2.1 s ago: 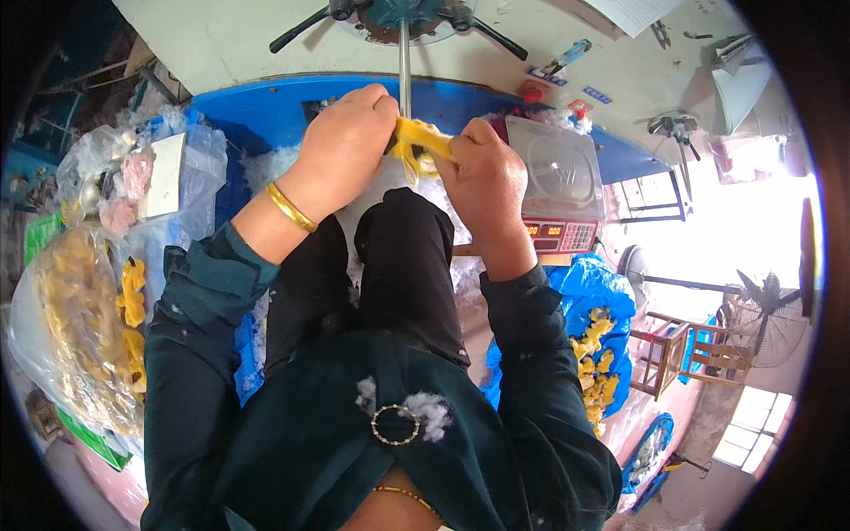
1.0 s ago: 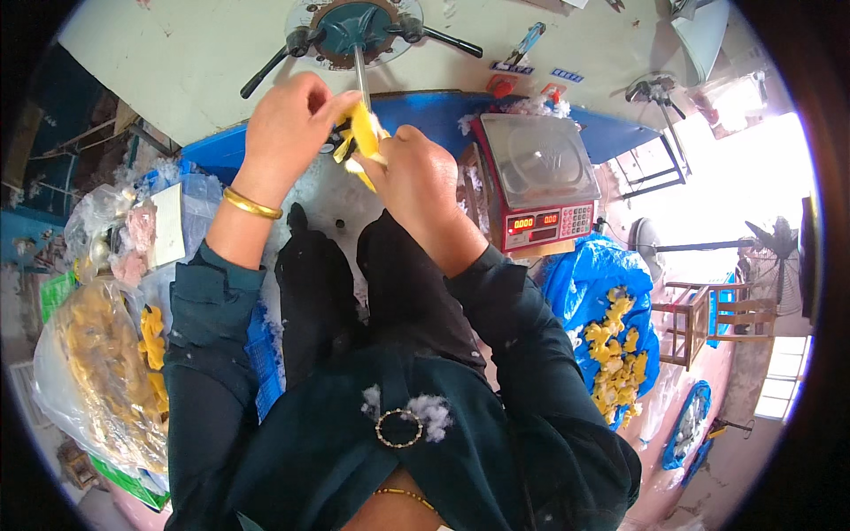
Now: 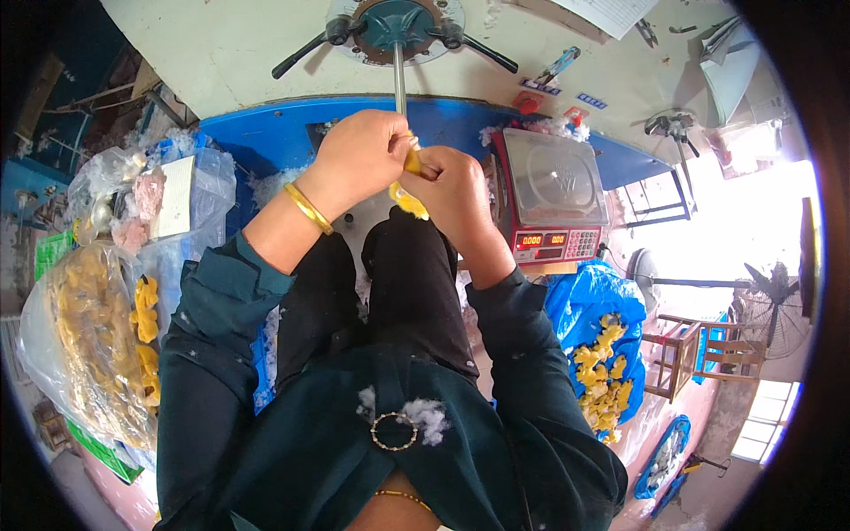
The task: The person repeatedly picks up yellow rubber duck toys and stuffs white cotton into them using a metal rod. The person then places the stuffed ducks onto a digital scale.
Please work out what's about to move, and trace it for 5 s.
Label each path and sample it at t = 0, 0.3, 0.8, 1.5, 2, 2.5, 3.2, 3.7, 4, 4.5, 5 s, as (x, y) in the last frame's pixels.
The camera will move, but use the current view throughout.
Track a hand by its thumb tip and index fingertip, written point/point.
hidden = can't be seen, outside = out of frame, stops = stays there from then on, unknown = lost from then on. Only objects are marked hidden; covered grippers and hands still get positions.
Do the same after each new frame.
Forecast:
yellow plush duck toy: (410, 179) (410, 141) (401, 151) (392, 159) (400, 213) (399, 145) (394, 113) (394, 147) (392, 118) (395, 121) (401, 156)
left hand: (409, 140)/(396, 145) (408, 134)/(388, 130) (415, 130)/(392, 156) (393, 185)/(367, 171) (385, 210)/(355, 181) (420, 163)/(411, 185) (426, 146)/(420, 165) (403, 167)/(405, 165) (402, 125)/(398, 131) (383, 122)/(385, 119) (411, 152)/(425, 150)
right hand: (399, 180)/(428, 180) (422, 140)/(419, 120) (405, 148)/(415, 161) (431, 115)/(409, 130) (422, 173)/(408, 159) (398, 119)/(384, 116) (400, 81)/(389, 84) (413, 113)/(398, 114) (412, 86)/(398, 85) (428, 96)/(412, 91) (413, 108)/(396, 109)

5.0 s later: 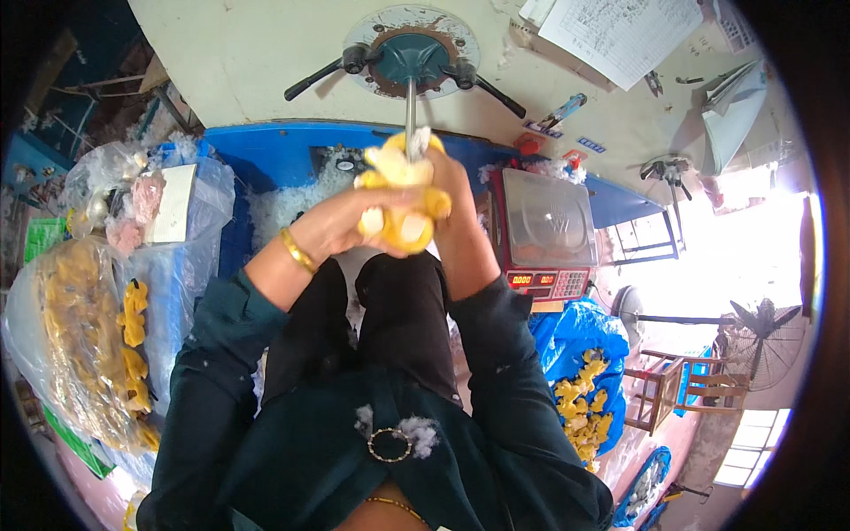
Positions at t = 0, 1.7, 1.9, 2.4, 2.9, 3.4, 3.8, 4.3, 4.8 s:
yellow plush duck toy: (402, 192) (398, 218) (457, 217) (542, 233) (523, 227) hidden hidden hidden hidden
yellow plush duck toy: (133, 312) (133, 312) (133, 312) (133, 312) (133, 312) (132, 305) (218, 262) (349, 282) (380, 268)
left hand: (414, 193)/(427, 189) (405, 194)/(419, 207) (364, 237)/(387, 259) (349, 268)/(362, 284) (315, 290)/(328, 296) (138, 309)/(125, 311) (219, 260)/(220, 248) (289, 255)/(294, 243) (373, 285)/(379, 269)
right hand: (417, 144)/(400, 143) (406, 174)/(391, 173) (489, 195)/(487, 197) (569, 269)/(583, 267) (530, 257)/(534, 246) (593, 314)/(599, 309) (423, 269)/(418, 260) (358, 267)/(352, 258) (405, 255)/(406, 241)

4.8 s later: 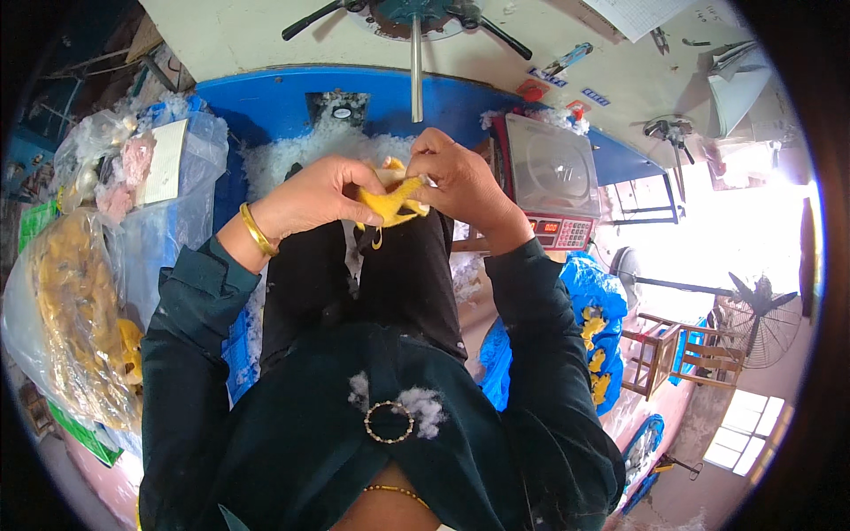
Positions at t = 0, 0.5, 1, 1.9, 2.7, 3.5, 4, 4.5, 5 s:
yellow plush duck toy: (388, 199) (425, 129) (426, 128) (397, 130) (428, 153) (416, 115) (412, 115) (398, 129) (406, 130)
left hand: (379, 221)/(385, 205) (381, 121)/(392, 105) (384, 115)/(398, 102) (422, 62)/(401, 66) (424, 120)/(400, 118) (428, 105)/(393, 127) (423, 145)/(395, 124) (383, 164)/(368, 144) (400, 148)/(393, 157)
right hand: (412, 192)/(413, 178) (447, 141)/(458, 137) (443, 138)/(454, 138) (424, 128)/(435, 138) (421, 153)/(438, 143) (416, 120)/(422, 127) (439, 64)/(430, 84) (446, 115)/(421, 127) (419, 87)/(392, 93)

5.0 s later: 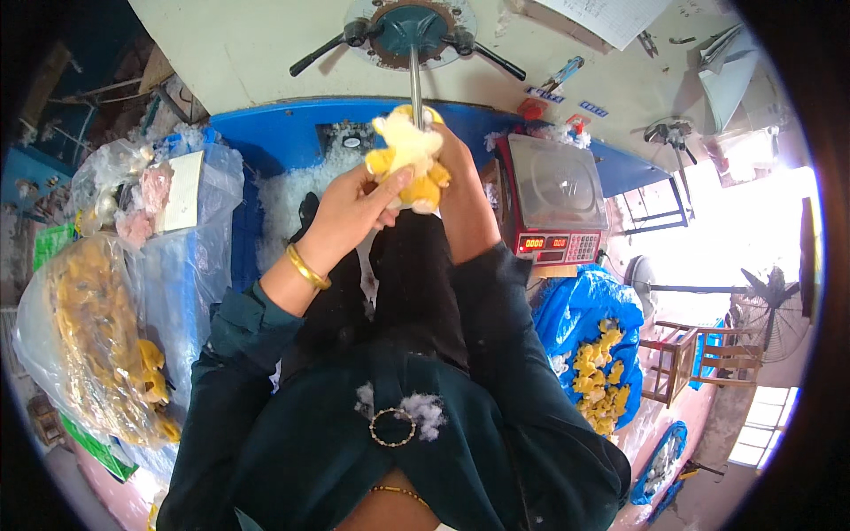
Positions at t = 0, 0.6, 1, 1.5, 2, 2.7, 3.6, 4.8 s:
yellow plush duck toy: (409, 159) (409, 117) (399, 113) (403, 106) (395, 140) (392, 128) (395, 156) (406, 158)
left hand: (405, 176)/(401, 184) (408, 163)/(405, 154) (401, 150)/(397, 135) (419, 132)/(418, 129) (401, 150)/(401, 146) (388, 121)/(389, 118) (395, 149)/(406, 151) (412, 125)/(426, 126)
right hand: (422, 116)/(397, 122) (396, 97)/(389, 89) (395, 79)/(385, 80) (406, 74)/(397, 74) (417, 107)/(408, 111) (425, 96)/(416, 95) (413, 113)/(398, 109) (413, 102)/(391, 110)

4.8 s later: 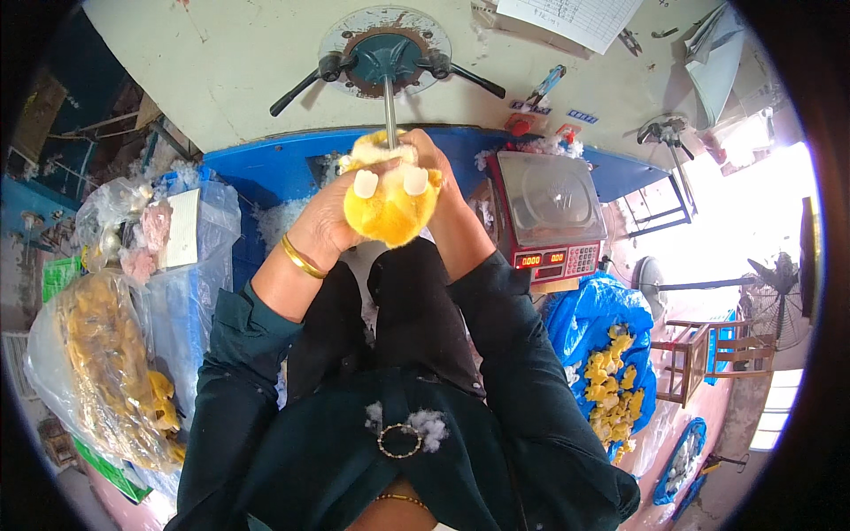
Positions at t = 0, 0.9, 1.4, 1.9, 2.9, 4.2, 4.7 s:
yellow plush duck toy: (389, 190) (444, 220) (543, 203) (533, 201) hidden hidden hidden
yellow plush duck toy: hidden hidden hidden hidden (142, 351) (360, 299) (383, 274)
left hand: (390, 159)/(406, 157) (376, 247)/(390, 246) (364, 264)/(379, 274) (342, 279)/(357, 285) (144, 343)/(139, 344) (358, 300)/(357, 283) (377, 281)/(380, 266)
right hand: (392, 133)/(372, 142) (479, 189)/(478, 194) (556, 260)/(572, 255) (541, 230)/(551, 215) (561, 271)/(566, 263) (372, 297)/(370, 291) (408, 264)/(407, 253)

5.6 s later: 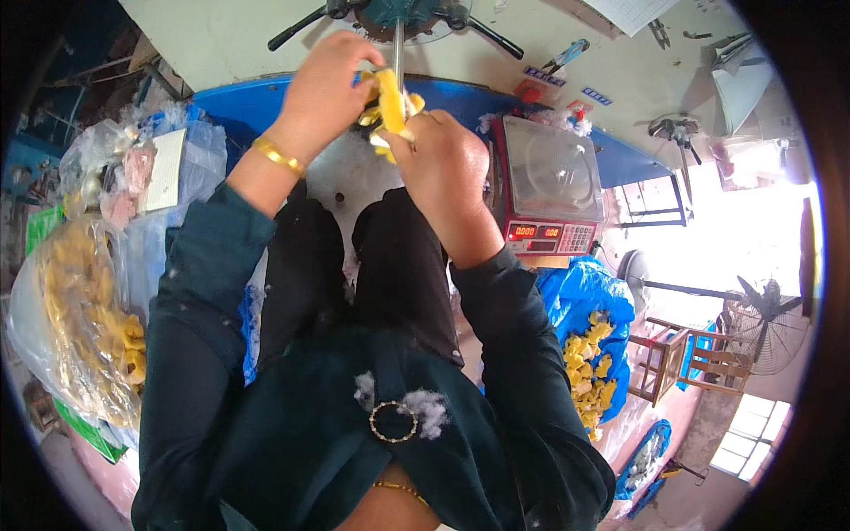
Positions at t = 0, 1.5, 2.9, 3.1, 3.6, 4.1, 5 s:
yellow plush duck toy: (389, 110) (394, 122) (384, 149) (398, 170) (394, 100) (394, 119) (384, 90)
left hand: (381, 71)/(372, 65) (404, 109)/(384, 109) (377, 196)/(365, 171) (382, 190)/(356, 173) (401, 145)/(385, 144) (394, 163)/(389, 163) (392, 95)/(375, 115)
right hand: (387, 137)/(414, 136) (416, 117)/(418, 91) (405, 135)/(403, 137) (421, 137)/(399, 126) (390, 79)/(378, 76) (397, 80)/(386, 82) (404, 59)/(391, 62)

